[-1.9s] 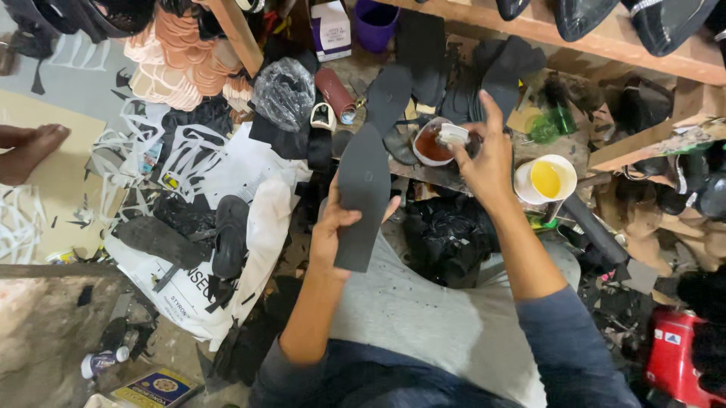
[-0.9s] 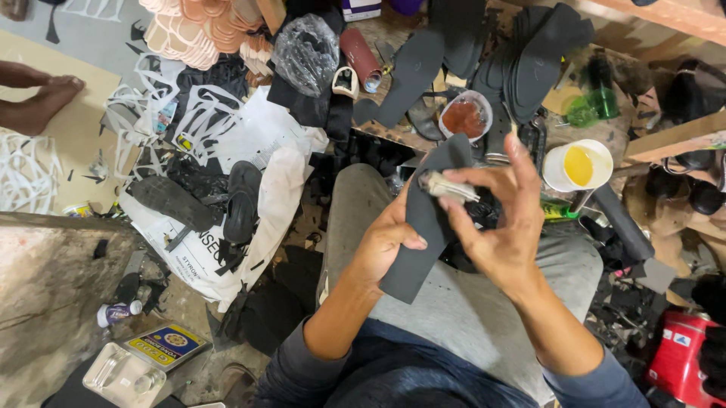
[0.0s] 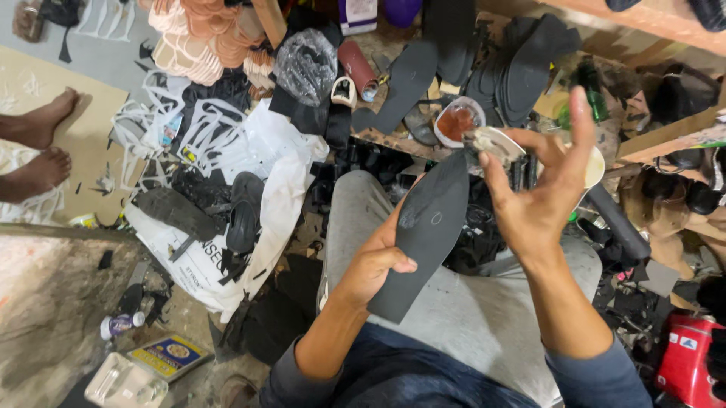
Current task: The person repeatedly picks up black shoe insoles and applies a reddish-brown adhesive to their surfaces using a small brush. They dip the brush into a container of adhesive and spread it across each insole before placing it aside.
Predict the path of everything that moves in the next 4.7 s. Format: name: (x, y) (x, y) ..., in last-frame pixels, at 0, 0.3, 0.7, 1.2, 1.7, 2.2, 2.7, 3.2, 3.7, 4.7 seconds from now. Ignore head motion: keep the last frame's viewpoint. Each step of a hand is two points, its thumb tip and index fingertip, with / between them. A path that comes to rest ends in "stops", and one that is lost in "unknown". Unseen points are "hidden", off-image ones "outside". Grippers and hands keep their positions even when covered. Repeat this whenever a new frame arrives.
small white glue brush: (495, 144) (503, 146) (471, 187) (426, 232) (460, 126) (423, 193) (437, 193) (409, 266) (415, 255) (464, 230)
black pointed insole: (424, 235) (420, 237) (409, 225) (388, 195) (369, 222) (406, 214) (424, 219) (417, 186) (414, 177) (432, 171)
left hand: (401, 270)/(422, 185) (394, 265)/(420, 190) (386, 252)/(411, 185) (364, 198)/(384, 159) (356, 216)/(364, 184) (389, 201)/(399, 163) (405, 209)/(418, 164) (396, 195)/(401, 148) (393, 184)/(400, 140) (401, 180)/(418, 148)
right hand: (469, 176)/(564, 126) (483, 163)/(575, 108) (473, 194)/(530, 138) (429, 242)/(466, 196) (463, 136)/(479, 77) (425, 205)/(472, 135) (435, 204)/(498, 144) (415, 267)/(443, 223) (414, 260)/(450, 234) (461, 242)/(531, 219)

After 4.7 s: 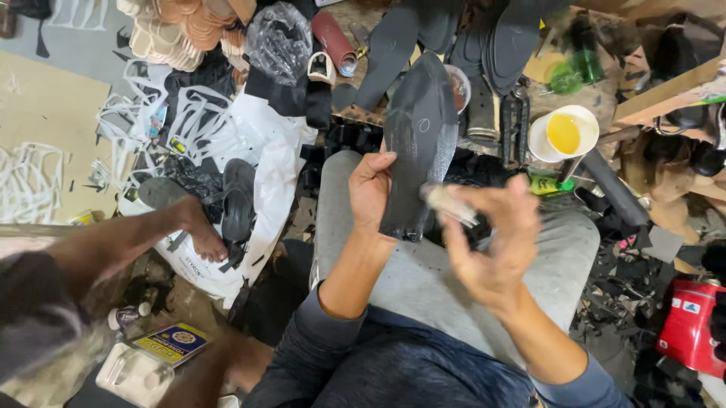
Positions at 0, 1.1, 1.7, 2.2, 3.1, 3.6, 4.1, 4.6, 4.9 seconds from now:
small white glue brush: (449, 204) (419, 208) (495, 113) (428, 192) (409, 247) (482, 221) (511, 225) (486, 225) (474, 211)
black pointed insole: (419, 145) (416, 188) (421, 206) (414, 182) (378, 153) outside hidden hidden hidden
black pointed insole: (388, 52) (388, 52) (388, 52) (388, 52) (388, 52) (388, 52) (388, 52) (378, 40) (382, 39)
left hand: (387, 156)/(403, 122) (360, 166)/(413, 146) (363, 180)/(422, 158) (352, 159)/(407, 142) (350, 160)/(381, 134) outside unknown
right hand: (449, 216)/(515, 188) (422, 211)/(455, 165) (479, 121)/(566, 58) (429, 205)/(474, 150) (408, 259)/(447, 219) (469, 232)/(542, 192) (497, 232)/(576, 205) (475, 237)/(543, 204) (464, 221)/(526, 190)

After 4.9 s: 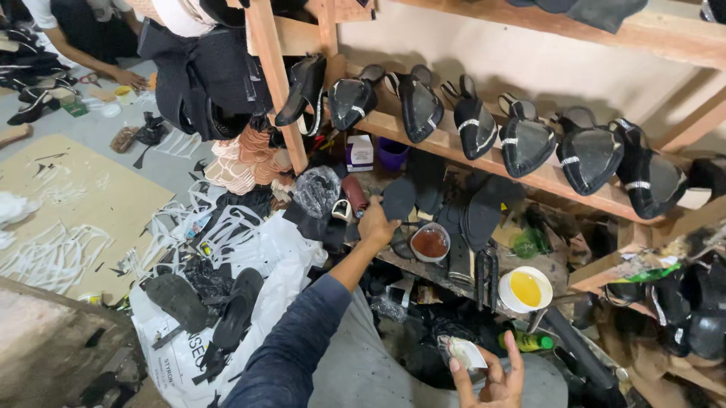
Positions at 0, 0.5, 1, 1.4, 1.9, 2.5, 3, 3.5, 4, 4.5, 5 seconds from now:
small white glue brush: (464, 352) (476, 306) (444, 247) (442, 244) (400, 306) (409, 300) (461, 275) (443, 321) (393, 362) (439, 252) (417, 286)
black pointed insole: (396, 202) (355, 289) (326, 334) (346, 330) (397, 330) (396, 339) (400, 341) (398, 331) (386, 306) (363, 327) (381, 316)
left hand: (401, 220)/(381, 199) (318, 296)/(341, 248) (290, 325)/(323, 306) (327, 323)/(349, 282) (384, 342)/(405, 280) (383, 355)/(408, 289) (372, 358)/(404, 294) (373, 345)/(402, 294) (365, 309)/(386, 279) (344, 311)/(365, 296) (364, 305)/(376, 275)
right hand: (455, 362)/(511, 339) (466, 318)/(513, 292) (446, 255)/(468, 212) (442, 254)/(466, 210) (407, 313)/(448, 261) (418, 304)/(466, 261) (451, 288)/(508, 253) (445, 328)/(481, 293) (403, 366)/(432, 328) (442, 261)/(455, 217) (415, 298)/(453, 249)

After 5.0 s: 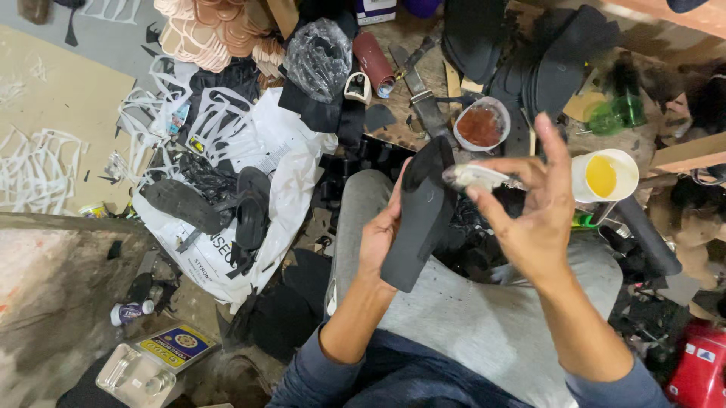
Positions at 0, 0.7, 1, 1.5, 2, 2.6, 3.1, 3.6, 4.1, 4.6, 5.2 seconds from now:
small white glue brush: (476, 177) (449, 257) (442, 278) (445, 272) (471, 253) (446, 291) (473, 251) (507, 206) (434, 291) (455, 305) (462, 259)
black pointed insole: (421, 211) (448, 210) (447, 204) (444, 196) (440, 186) (443, 185) (456, 213) (455, 241) (454, 218) (443, 216) (456, 236)
left hand: (401, 201)/(412, 162) (424, 205)/(443, 162) (425, 199)/(442, 159) (422, 188)/(436, 151) (409, 193)/(427, 159) (414, 199)/(436, 136) (419, 208)/(443, 181) (422, 226)/(454, 201) (383, 189)/(454, 184) (380, 185)/(441, 175) (405, 209)/(462, 184)
right hand: (471, 191)/(541, 121) (454, 252)/(520, 207) (449, 273)/(502, 231) (440, 290)/(479, 264) (465, 262)/(547, 241) (447, 302)/(504, 284) (475, 252)/(546, 220) (492, 224)/(576, 189) (443, 293)/(485, 261) (452, 313)/(507, 274) (465, 260)/(534, 224)

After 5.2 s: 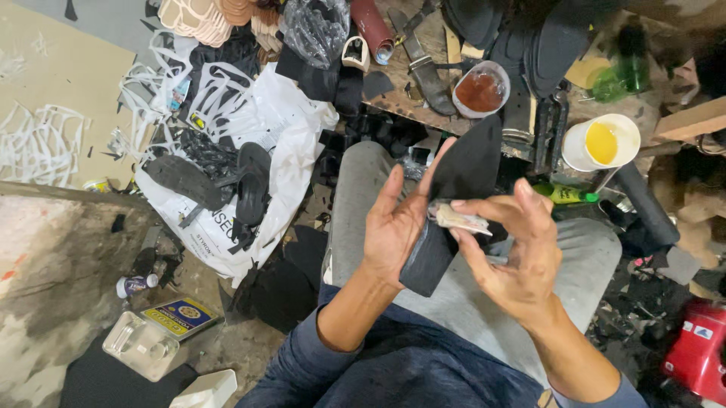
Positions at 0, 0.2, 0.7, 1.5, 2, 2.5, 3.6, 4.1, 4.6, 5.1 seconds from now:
small white glue brush: (459, 219) (528, 147) (513, 157) (482, 225) (541, 232) (531, 231) (522, 210) (485, 177) (467, 186) (461, 183)
black pointed insole: (454, 198) (464, 225) (450, 226) (435, 202) (465, 48) hidden hidden hidden hidden hidden
stack of black insoles: (473, 20) (473, 20) (473, 20) (473, 20) (473, 20) (473, 20) (473, 20) (473, 20) (459, 11) outside
left hand: (402, 170)/(461, 146) (434, 206)/(472, 162) (429, 221)/(459, 167) (408, 204)/(426, 165) (415, 45)/outside unknown
right hand: (463, 222)/(532, 177) (499, 173)/(600, 128) (514, 162)/(612, 115) (477, 233)/(532, 198) (524, 244)/(606, 220) (516, 240)/(596, 224) (509, 220)/(576, 189) (478, 187)/(513, 152) (460, 196)/(490, 159) (453, 195)/(483, 156)

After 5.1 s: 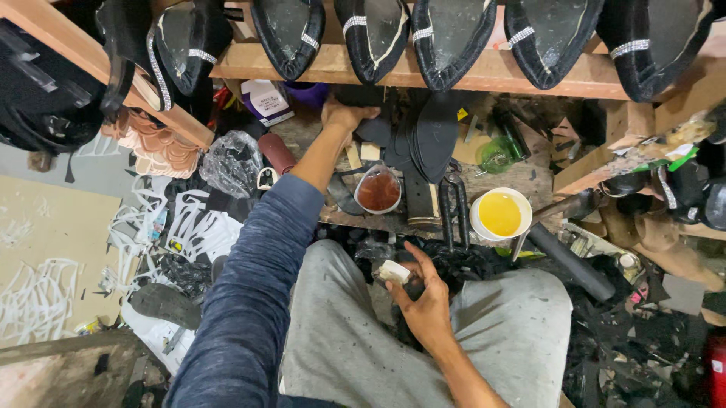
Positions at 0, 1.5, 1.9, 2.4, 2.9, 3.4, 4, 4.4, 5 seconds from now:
small white glue brush: (392, 272) (392, 271) (404, 264) (419, 261) (424, 260) (435, 255) (449, 242) (460, 261) (444, 261)
stack of black insoles: (365, 111) (327, 154) (342, 166) (328, 171) stops
black pointed insole: hidden hidden hidden hidden (350, 164) (358, 151) (309, 319) (332, 355) (285, 378)
left hand: (379, 104)/(347, 85) (317, 151)/(320, 141) (342, 181)/(323, 158) (318, 172)/(308, 154) (351, 184)/(329, 164) (359, 165)/(345, 151) (274, 342)/(315, 290) (288, 349)/(345, 320) (250, 357)/(289, 325)
right hand: (388, 285)/(407, 242) (389, 282)/(406, 243) (399, 274)/(416, 239) (414, 272)/(430, 239) (417, 271)/(435, 239) (429, 265)/(449, 235) (438, 253)/(465, 226) (445, 275)/(480, 251) (425, 278)/(469, 245)

